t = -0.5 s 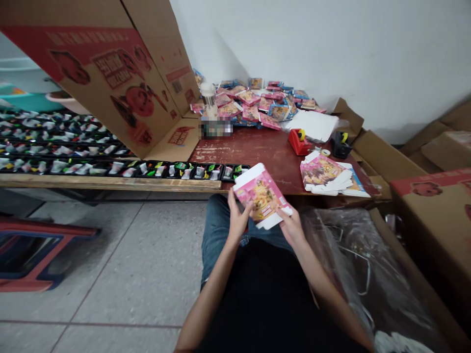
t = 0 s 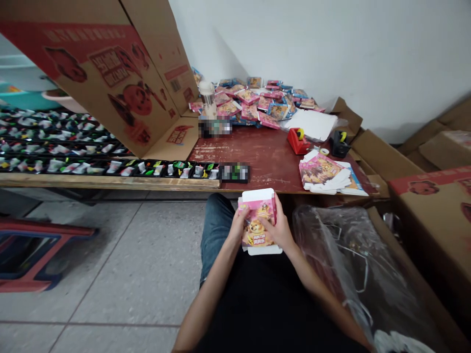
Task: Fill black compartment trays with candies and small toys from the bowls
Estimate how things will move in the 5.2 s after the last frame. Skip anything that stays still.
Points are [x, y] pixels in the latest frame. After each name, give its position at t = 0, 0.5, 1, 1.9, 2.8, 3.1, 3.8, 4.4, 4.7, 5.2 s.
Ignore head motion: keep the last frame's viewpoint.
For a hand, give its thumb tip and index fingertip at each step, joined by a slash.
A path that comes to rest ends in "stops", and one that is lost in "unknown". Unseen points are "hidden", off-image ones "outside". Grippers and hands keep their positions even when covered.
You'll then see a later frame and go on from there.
pink printed carton: [259, 223] [258, 223] [256, 224] [262, 235] [264, 236] [259, 233] [255, 232] stops
red tape dispenser: [297, 142] [297, 142] [297, 142] [297, 142] [297, 142] [297, 143] [266, 161] stops
left hand: [251, 206]/[254, 204] [246, 210]/[242, 204] [240, 210]/[244, 214] [252, 212]/[251, 211] [262, 219]/[257, 213] [257, 216]/[254, 211] [252, 214]/[256, 209] [254, 214]/[253, 214] [261, 219]/[265, 216] [252, 224]/[260, 211]
right hand: [261, 218]/[273, 193] [265, 216]/[273, 201] [261, 219]/[266, 202] [270, 214]/[273, 215] [277, 188]/[271, 192] [296, 142]/[314, 132] [271, 161]/[276, 164] [278, 158]/[279, 162] unknown

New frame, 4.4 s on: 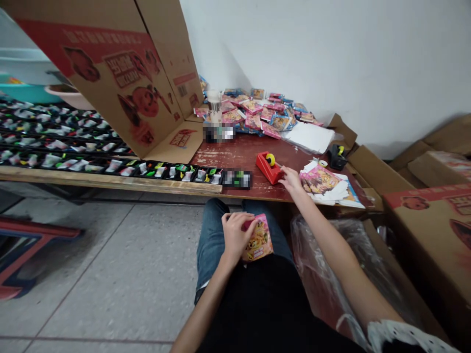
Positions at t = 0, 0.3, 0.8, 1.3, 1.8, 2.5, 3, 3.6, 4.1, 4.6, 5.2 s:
pink printed carton: [257, 238] [260, 241] [259, 240] [260, 238] [247, 216] [251, 214] [248, 212] [251, 218] [271, 126] [272, 145] [272, 145]
pink printed carton: hidden hidden hidden hidden hidden hidden hidden hidden hidden [319, 179] [250, 222]
left hand: [257, 221]/[257, 220] [264, 225]/[268, 223] [255, 230]/[264, 218] [257, 227]/[259, 218] [249, 221]/[246, 215] [250, 224]/[248, 213] [251, 228]/[249, 219] [247, 226]/[234, 206] [240, 216]/[237, 204] [246, 218]/[248, 211] [261, 232]/[224, 203]

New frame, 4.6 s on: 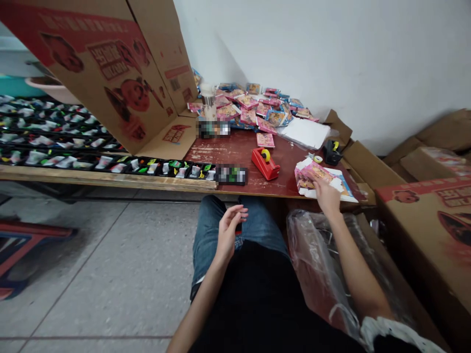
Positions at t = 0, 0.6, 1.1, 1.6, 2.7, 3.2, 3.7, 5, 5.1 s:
pink printed carton: [313, 176] [244, 218] [245, 237] [252, 234] [251, 230] [253, 234] stops
left hand: [241, 214]/[242, 207] [255, 227]/[219, 199] [237, 229]/[253, 215] [247, 218]/[253, 213] [239, 213]/[240, 211] [242, 216]/[246, 215] [247, 213]/[249, 214] stops
right hand: [317, 185]/[316, 181] [263, 226]/[256, 213] [257, 226]/[251, 210] [253, 217]/[253, 212] [259, 215]/[261, 213] [263, 217]/[261, 217] [265, 217]/[262, 217] [276, 161]/[277, 165] [280, 162]/[279, 166]

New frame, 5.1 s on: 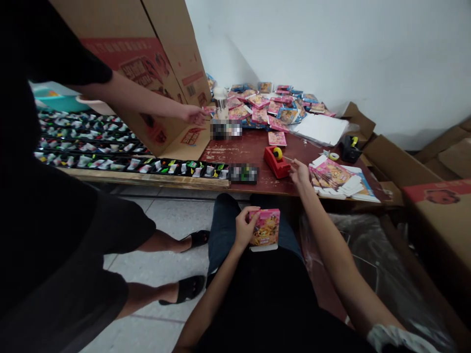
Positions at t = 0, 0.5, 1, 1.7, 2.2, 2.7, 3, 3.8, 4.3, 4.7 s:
pink printed carton: [265, 228] [262, 226] [258, 205] [262, 210] [256, 210] [298, 143] [295, 144] stops
pink printed carton: hidden hidden hidden hidden hidden hidden hidden [260, 215] [265, 227] [266, 220]
left hand: [258, 213]/[259, 211] [253, 210]/[253, 208] [253, 215]/[258, 208] [256, 223]/[259, 218] [246, 217]/[242, 207] [257, 215]/[256, 205] [255, 213]/[255, 207] [262, 220]/[265, 201] [262, 219]/[273, 217] [260, 213]/[258, 208]
right hand: [291, 159]/[290, 163] [286, 171]/[287, 173] [279, 195]/[278, 200] [260, 214]/[262, 221] [274, 208]/[271, 192] [309, 141]/[307, 144] [318, 150]/[322, 144] [268, 233]/[259, 219] [269, 212]/[269, 201] [267, 212]/[276, 203]

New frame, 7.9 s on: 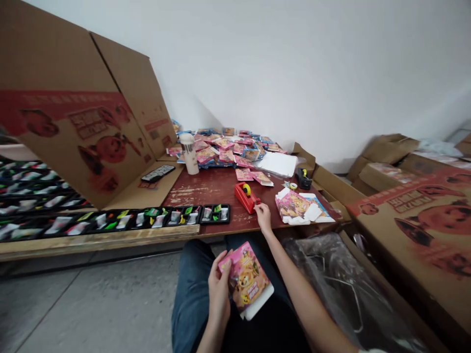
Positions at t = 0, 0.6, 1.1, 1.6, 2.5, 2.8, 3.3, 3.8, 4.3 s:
pink printed carton: [246, 279] [199, 267] [208, 267] [224, 234] [249, 186] stops
pink printed carton: hidden hidden hidden hidden [230, 275] [234, 274] [237, 267] [241, 275] [240, 280]
left hand: [230, 258]/[225, 251] [220, 267]/[219, 259] [213, 268]/[207, 260] [225, 262]/[224, 250] [222, 281]/[239, 257] [233, 267]/[236, 258] [226, 260]/[212, 247] [223, 263]/[229, 258] [225, 258]/[229, 254]
right hand: [256, 206]/[256, 209] [225, 255]/[228, 263] [230, 257]/[239, 244] unknown

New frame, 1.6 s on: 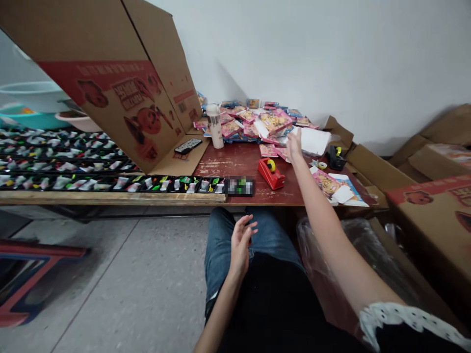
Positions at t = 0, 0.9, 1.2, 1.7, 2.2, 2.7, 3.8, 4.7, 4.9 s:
pink printed carton: [257, 199] [285, 152] stops
pink printed carton: hidden [255, 238] [257, 238] [259, 233] [263, 241] [262, 244] stops
left hand: [250, 227]/[248, 217] [249, 241]/[262, 225] [257, 232]/[258, 225] [250, 226]/[238, 214] [248, 228]/[253, 225] [249, 224]/[252, 222] [260, 230]/[258, 232] [260, 231]/[258, 229] [261, 232]/[259, 228]

